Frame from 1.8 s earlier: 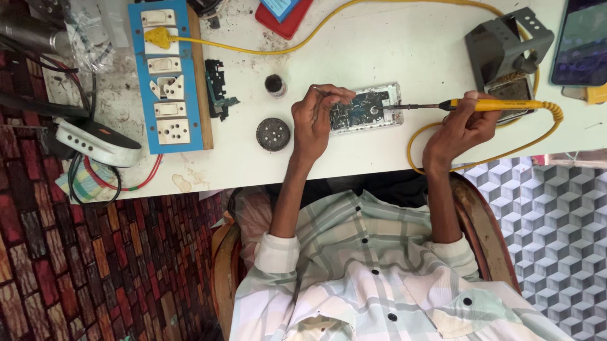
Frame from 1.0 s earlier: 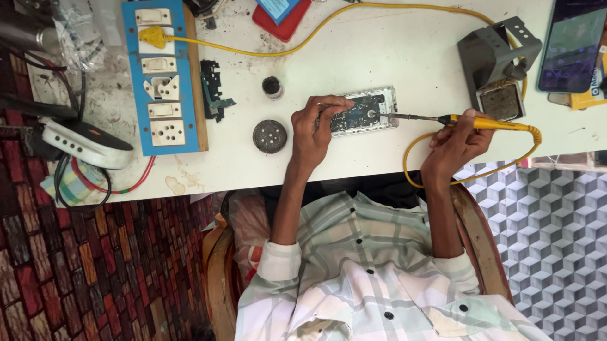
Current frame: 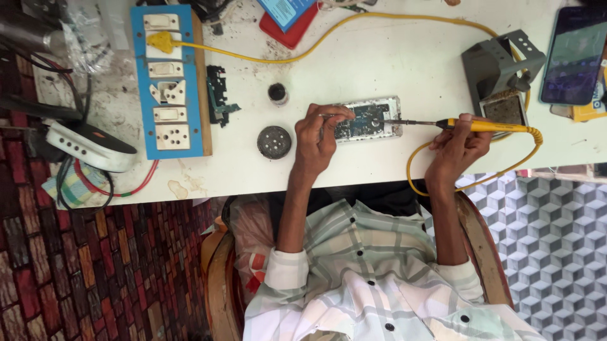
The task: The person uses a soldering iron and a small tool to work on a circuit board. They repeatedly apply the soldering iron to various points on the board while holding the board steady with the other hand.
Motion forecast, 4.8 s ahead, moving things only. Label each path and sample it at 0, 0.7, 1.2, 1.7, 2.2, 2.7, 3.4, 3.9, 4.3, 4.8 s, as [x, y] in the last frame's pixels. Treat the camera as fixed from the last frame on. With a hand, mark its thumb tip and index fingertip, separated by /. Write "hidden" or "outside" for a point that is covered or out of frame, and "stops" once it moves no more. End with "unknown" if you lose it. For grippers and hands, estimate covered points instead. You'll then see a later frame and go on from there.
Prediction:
right hand: [468, 116]/[464, 122] [473, 119]/[468, 124] [474, 118]/[470, 124] [475, 120]/[470, 124] [472, 119]/[468, 124] [470, 119]/[466, 123] [473, 119]/[469, 124] [480, 121]/[474, 125] stops

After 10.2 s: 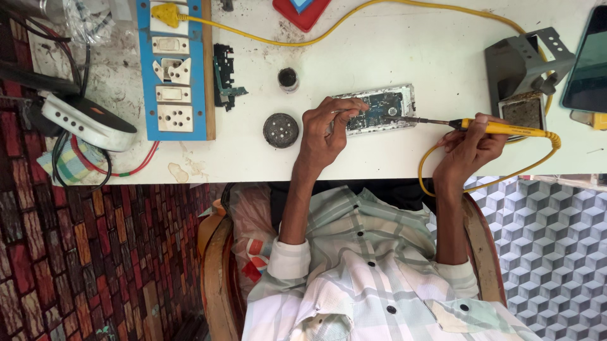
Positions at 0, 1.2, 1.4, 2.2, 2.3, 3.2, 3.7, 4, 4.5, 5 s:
yellow soldering iron: [475, 125] [478, 127] [490, 129] [496, 126] [496, 127] [486, 121] [486, 119] [483, 118] stops
opened phone with exposed circuit board: [375, 110] [380, 109] [383, 107] [386, 114] [386, 118] [388, 107] stops
thin metal tweezers: [346, 111] [344, 102] [335, 71] [368, 77] [363, 81] [366, 120] [365, 107] [365, 100] [364, 89] [357, 95]
left hand: [350, 109]/[359, 110] [353, 101]/[361, 100] [350, 75]/[362, 71] [383, 114]/[361, 105] [382, 117]/[354, 114] [408, 129]/[394, 133] [358, 315]/[388, 291] [348, 204]/[357, 199] [368, 94]/[383, 86] [362, 94]/[372, 93]
right hand: [485, 118]/[478, 121] [485, 118]/[480, 123] [503, 124]/[494, 126] [514, 120]/[502, 123] [512, 118]/[500, 120] [501, 113]/[490, 118] [500, 112]/[491, 115] [496, 109]/[489, 114] [490, 111]/[485, 115] [487, 109]/[482, 114]

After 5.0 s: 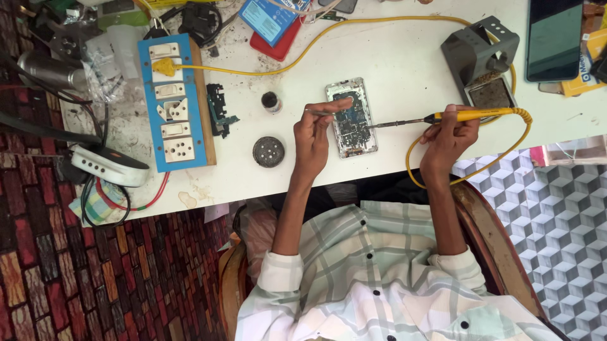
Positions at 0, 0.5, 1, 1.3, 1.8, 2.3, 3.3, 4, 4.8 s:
thin metal tweezers: [324, 113] [330, 118] [327, 120] [326, 120] [328, 120] [328, 119] [331, 122] stops
left hand: [328, 112]/[337, 109] [333, 118]/[343, 114] [334, 118]/[342, 111] [332, 118]/[342, 115] [328, 120]/[337, 111] [327, 123]/[335, 110] [330, 124]/[339, 116] stops
right hand: [453, 107]/[451, 112] [449, 107]/[449, 111] [450, 107]/[449, 111] [450, 106]/[448, 112] [459, 118]/[456, 119] [447, 113]/[445, 118] [447, 115]/[447, 118] [442, 112]/[441, 117] [443, 111]/[444, 118]

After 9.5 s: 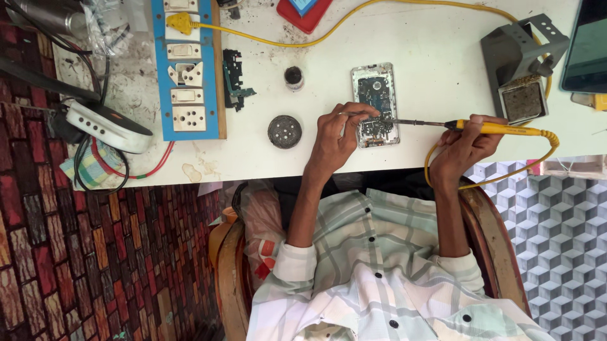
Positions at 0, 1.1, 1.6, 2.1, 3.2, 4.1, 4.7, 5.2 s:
right hand: [479, 116]/[478, 121] [476, 114]/[472, 120] [480, 116]/[475, 121] [479, 118]/[476, 121] [478, 115]/[474, 121] [471, 109]/[468, 115] stops

